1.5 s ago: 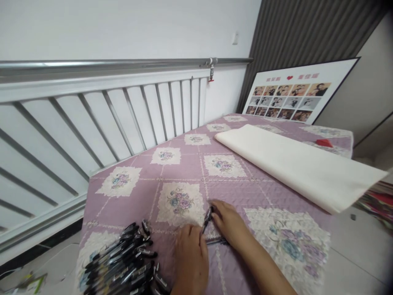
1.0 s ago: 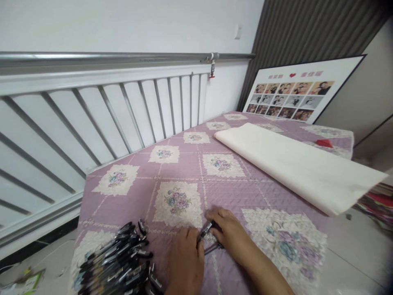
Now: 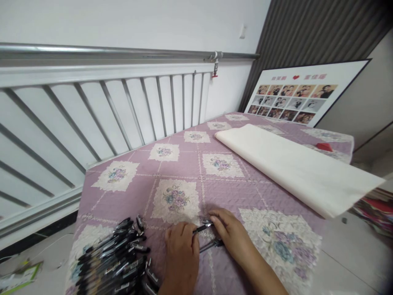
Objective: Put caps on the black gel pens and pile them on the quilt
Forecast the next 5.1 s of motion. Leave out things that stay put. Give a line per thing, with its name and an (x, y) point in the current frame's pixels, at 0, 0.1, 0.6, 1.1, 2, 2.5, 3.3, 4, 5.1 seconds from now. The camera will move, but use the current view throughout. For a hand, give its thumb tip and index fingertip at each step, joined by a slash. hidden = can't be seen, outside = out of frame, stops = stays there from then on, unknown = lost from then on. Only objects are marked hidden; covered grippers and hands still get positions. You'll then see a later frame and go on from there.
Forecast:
black gel pen: (200, 229) (200, 229) (203, 226) (207, 226) (202, 233) (202, 233) (202, 233) (200, 229) (196, 236)
right hand: (211, 216)/(207, 217) (213, 215)/(211, 222) (218, 217)/(216, 224) (223, 216)/(228, 231) (209, 224)/(217, 239) (209, 226)/(211, 233) (207, 229)/(206, 228) (213, 222)/(213, 221) (206, 229)/(203, 229)

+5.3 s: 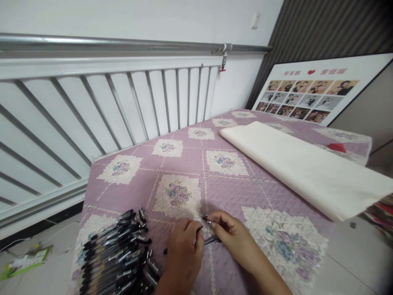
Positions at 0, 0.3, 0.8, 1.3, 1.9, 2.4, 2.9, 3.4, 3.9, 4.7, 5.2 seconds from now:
black gel pen: (197, 231) (198, 231) (198, 231) (200, 230) (200, 230) (202, 231) (206, 235) (191, 284) outside outside outside
black gel pen: (209, 240) (209, 240) (209, 240) (209, 240) (209, 240) (209, 240) (209, 240) (209, 240) (209, 240) (200, 246) (188, 246)
clear and black pen cap: (204, 217) (204, 217) (204, 217) (204, 217) (212, 217) (213, 215) (215, 231) outside hidden hidden hidden
clear and black pen cap: (223, 237) (223, 237) (223, 237) (223, 237) (223, 237) (223, 237) (223, 237) (223, 237) (223, 237) (216, 237) (197, 277)
left hand: (195, 232)/(203, 227) (195, 233)/(204, 228) (198, 233)/(203, 227) (198, 233)/(203, 226) (198, 230)/(203, 227) (199, 232)/(205, 228) (203, 234)/(209, 228) (199, 269)/(208, 267) (92, 287)/(102, 276) outside outside
right hand: (211, 222)/(207, 222) (210, 225)/(205, 226) (208, 229)/(203, 229) (207, 227)/(202, 227) (219, 215)/(215, 214) (212, 218)/(210, 217) (211, 222)/(203, 216) (200, 259)/(194, 252) (191, 255)/(186, 249) (207, 234)/(202, 228) (202, 252)/(197, 252)

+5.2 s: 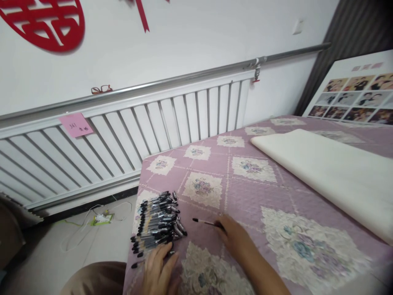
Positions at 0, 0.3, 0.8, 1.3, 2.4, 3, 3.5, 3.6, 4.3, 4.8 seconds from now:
black gel pen: (207, 222) (188, 256) (187, 264) (182, 270) stops
clear and black pen cap: (211, 239) (198, 253) (200, 254) (195, 260) (210, 225) stops
left hand: (174, 270)/(176, 254) (181, 283)/(181, 262) (172, 274)/(179, 265) (173, 274)/(179, 272) (174, 274)/(181, 267) stops
right hand: (217, 227)/(214, 227) (197, 255)/(195, 255) (197, 259)/(195, 257) (190, 266)/(189, 266) (184, 257)/(190, 266) (188, 268)/(184, 258) (189, 266)/(185, 263) (187, 266)/(184, 258) (186, 265)/(187, 261) (190, 265)/(187, 262)

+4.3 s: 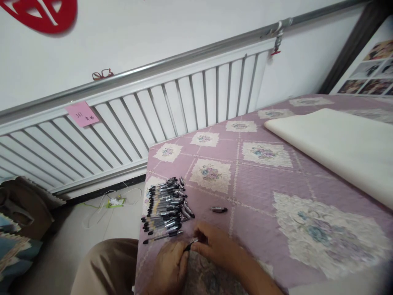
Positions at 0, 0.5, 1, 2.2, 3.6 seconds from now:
black gel pen: (188, 247) (189, 247) (190, 247) (189, 245) (173, 244)
clear and black pen cap: (219, 209) (219, 209) (219, 209) (219, 209) (188, 230)
left hand: (184, 252)/(190, 246) (185, 252)/(191, 248) (184, 252)/(191, 246) (184, 251)/(191, 246) (167, 248)/(174, 240)
right hand: (195, 245)/(196, 242) (199, 245)/(196, 242) (205, 232)/(202, 233) (203, 242)/(196, 242) (193, 231)/(190, 230)

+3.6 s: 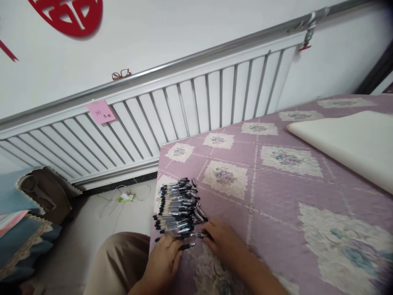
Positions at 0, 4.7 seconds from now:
right hand: (206, 236)/(202, 235) (215, 257)/(219, 240)

